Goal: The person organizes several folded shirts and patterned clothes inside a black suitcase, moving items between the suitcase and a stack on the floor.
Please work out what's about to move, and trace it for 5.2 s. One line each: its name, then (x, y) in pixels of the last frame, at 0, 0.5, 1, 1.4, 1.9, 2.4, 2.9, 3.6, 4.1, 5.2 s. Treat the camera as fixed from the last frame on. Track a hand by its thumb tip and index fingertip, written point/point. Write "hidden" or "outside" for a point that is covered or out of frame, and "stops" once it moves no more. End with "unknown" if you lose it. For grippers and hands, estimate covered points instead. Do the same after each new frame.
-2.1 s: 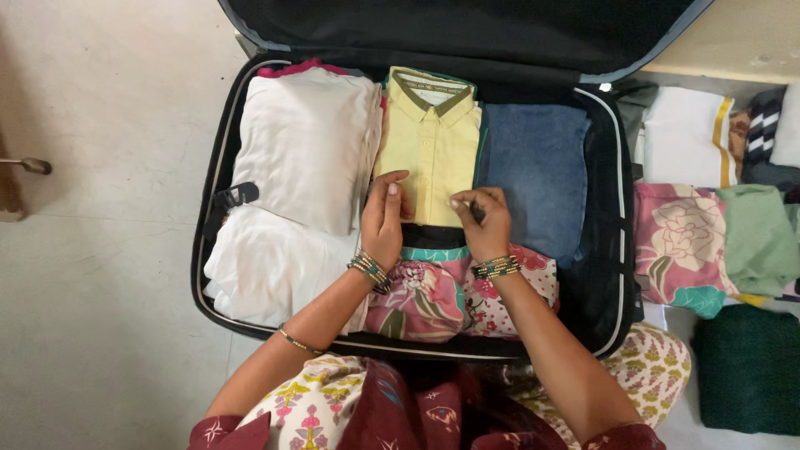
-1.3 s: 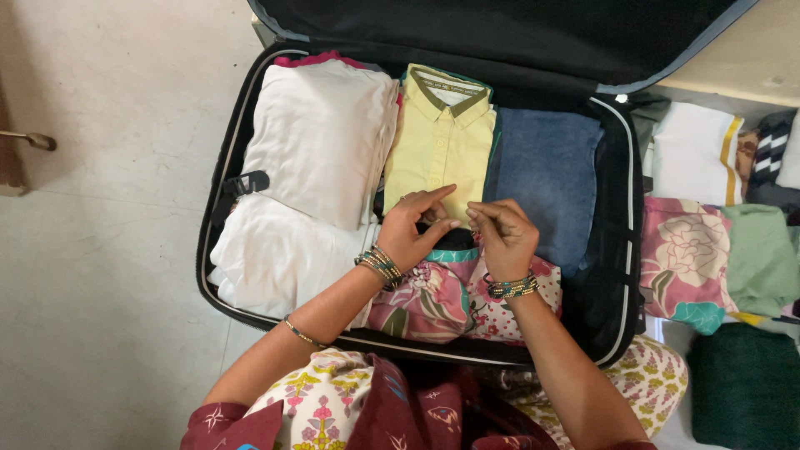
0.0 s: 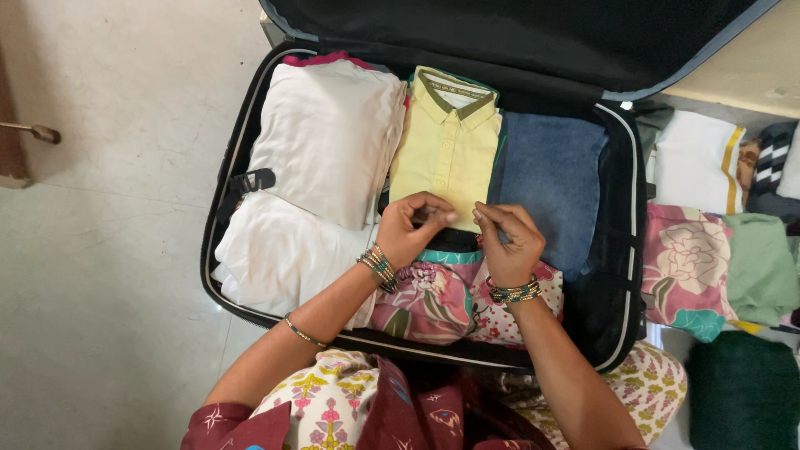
yellow collared shirt: (448, 150) (448, 150) (448, 150) (448, 150) (448, 150) (448, 150) (448, 150) (446, 149) (457, 192) (446, 204)
left hand: (452, 217)/(451, 212) (464, 235)/(463, 229) (337, 154)/(334, 149) (110, 120)/(114, 123) (42, 133)/(49, 143) (393, 203)/(398, 180) (420, 226)/(418, 177) (419, 222)/(414, 173) (416, 218)/(428, 182) (416, 224)/(427, 209)
right hand: (480, 211)/(480, 202) (480, 212)/(480, 202) (490, 211)/(499, 183) (495, 211)/(502, 185) (508, 201)/(504, 193) (460, 213)/(475, 186) (454, 216)/(473, 180) (427, 212)/(419, 174) (452, 252)/(445, 226) (476, 156)/(470, 156)

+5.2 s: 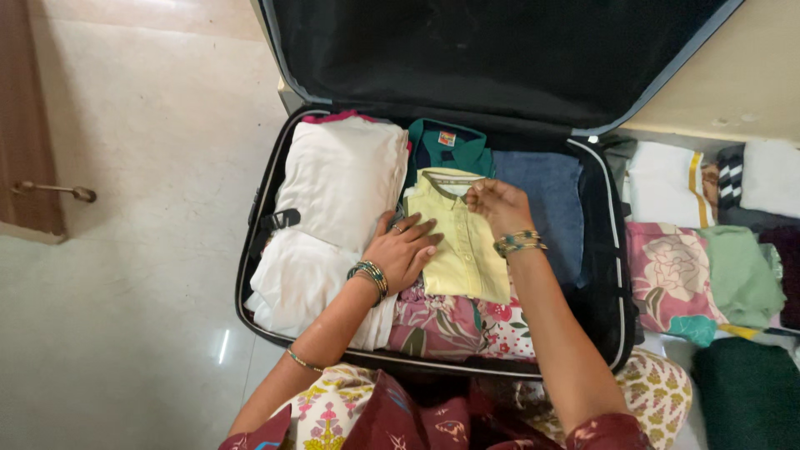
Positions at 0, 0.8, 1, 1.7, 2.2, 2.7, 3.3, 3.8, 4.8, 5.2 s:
yellow collared shirt: (459, 238) (459, 238) (459, 238) (459, 238) (459, 238) (459, 238) (494, 212) outside (751, 242) (712, 281)
left hand: (430, 251)/(439, 238) (431, 248)/(435, 235) (431, 248)/(435, 237) (411, 224)/(435, 235) (408, 221)/(434, 224) (214, 190)/(172, 147) (372, 198)/(378, 181) (452, 260)/(463, 234) stops
right hand: (478, 188)/(473, 189) (471, 232)/(455, 223) (482, 237)/(458, 228) (447, 238)/(435, 215) (446, 243)/(445, 207) (517, 244)/(515, 223) (506, 253)/(500, 245) outside (794, 249)/(792, 237) (715, 341)/(689, 308)

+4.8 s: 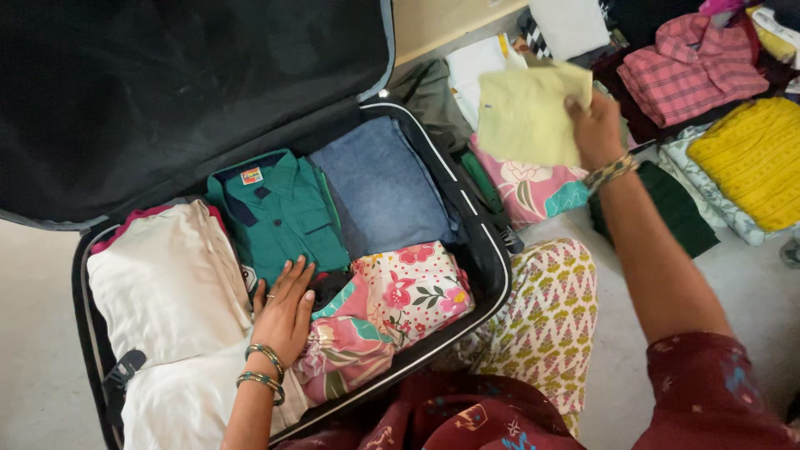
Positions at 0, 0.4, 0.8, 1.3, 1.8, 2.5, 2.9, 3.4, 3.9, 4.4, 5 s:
yellow collared shirt: (534, 115) (536, 159) (535, 163) (530, 173) stops
folded white garment: (169, 281) (169, 281) (169, 281) (169, 281) (169, 281) (169, 281) (109, 314) (76, 313) (179, 288) (171, 295) (99, 300)
left hand: (307, 294)/(310, 265) (307, 294)/(309, 266) (309, 291)/(311, 263) (311, 299)/(317, 280) (288, 296)/(276, 274) (226, 313)/(161, 301) (108, 355)/(100, 340) (114, 348)/(77, 335) (129, 313)/(107, 326) (128, 314)/(112, 341) (132, 316)/(88, 304)
right hand: (567, 100)/(561, 91) (570, 202)/(537, 189) (559, 221)/(522, 195) (380, 237)/(363, 218) (300, 280)/(288, 268) (300, 280)/(285, 273) (303, 281)/(288, 273) (303, 280)/(288, 274) (303, 281)/(288, 275) (301, 283)/(285, 276) (275, 305)/(258, 278)

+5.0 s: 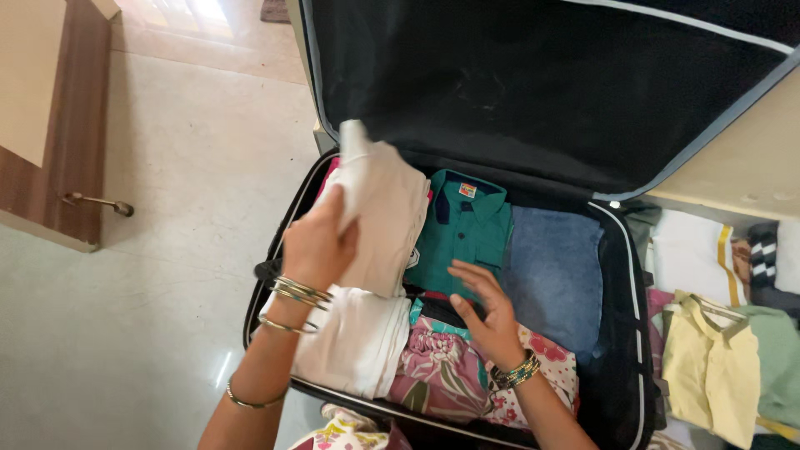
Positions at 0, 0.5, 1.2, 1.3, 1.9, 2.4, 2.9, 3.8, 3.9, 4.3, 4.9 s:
folded white garment: (365, 200) (483, 273) outside outside outside outside stops
left hand: (358, 224)/(343, 194) (458, 288)/(463, 255) (436, 285)/(452, 252) (433, 284)/(450, 251) (430, 282)/(447, 250) (460, 298)/(473, 266) (458, 300)/(468, 266) (454, 301)/(462, 269) stops
right hand: (453, 298)/(452, 267) (481, 283)/(464, 270) outside outside outside (747, 425)/(772, 410) (492, 311)/(492, 287) (470, 318)/(462, 296) stops

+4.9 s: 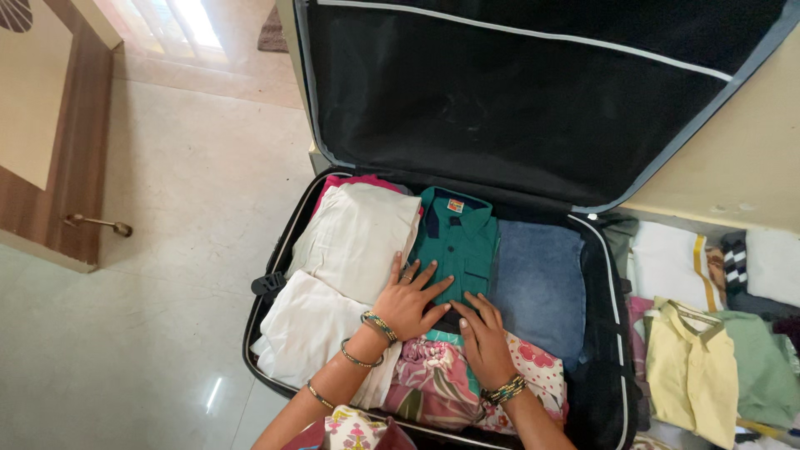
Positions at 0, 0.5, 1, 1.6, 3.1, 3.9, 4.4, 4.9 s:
folded white garment: (358, 240) (358, 240) (358, 240) (364, 239) (368, 228) (628, 315) outside outside
left hand: (446, 308)/(450, 277) (446, 309)/(450, 278) (441, 309)/(444, 280) (407, 278)/(382, 239) (365, 271)/(362, 235) (477, 302)/(481, 261) (453, 303)/(460, 272) (451, 304)/(456, 269)

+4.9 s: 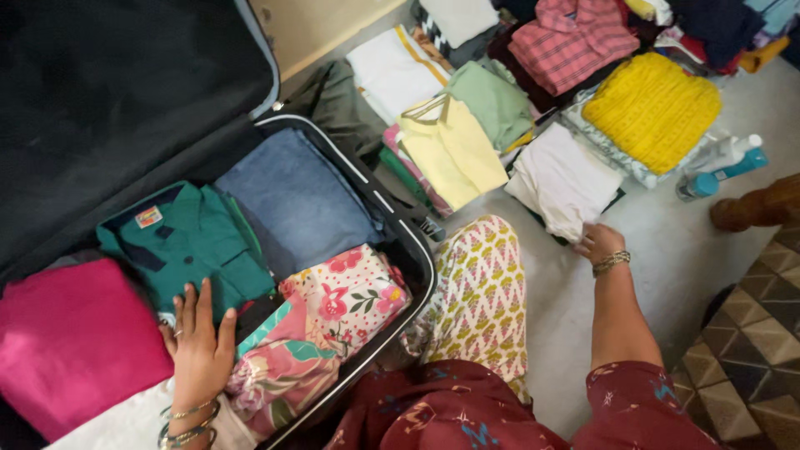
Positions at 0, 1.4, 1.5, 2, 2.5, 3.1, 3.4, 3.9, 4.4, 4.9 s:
white garment with pink flowers: (348, 297) (348, 297) (348, 297) (348, 297) (345, 293) (325, 316) (325, 322) (355, 252) (558, 98) (503, 106)
right hand: (591, 212)/(585, 213) (299, 263)/(280, 239) (299, 261)/(279, 238) (318, 234)/(308, 226) (370, 268)/(375, 251) (370, 317)/(349, 308) (376, 333)/(362, 317) (401, 253)/(396, 237) (573, 88)/(578, 83) (514, 133)/(513, 133)

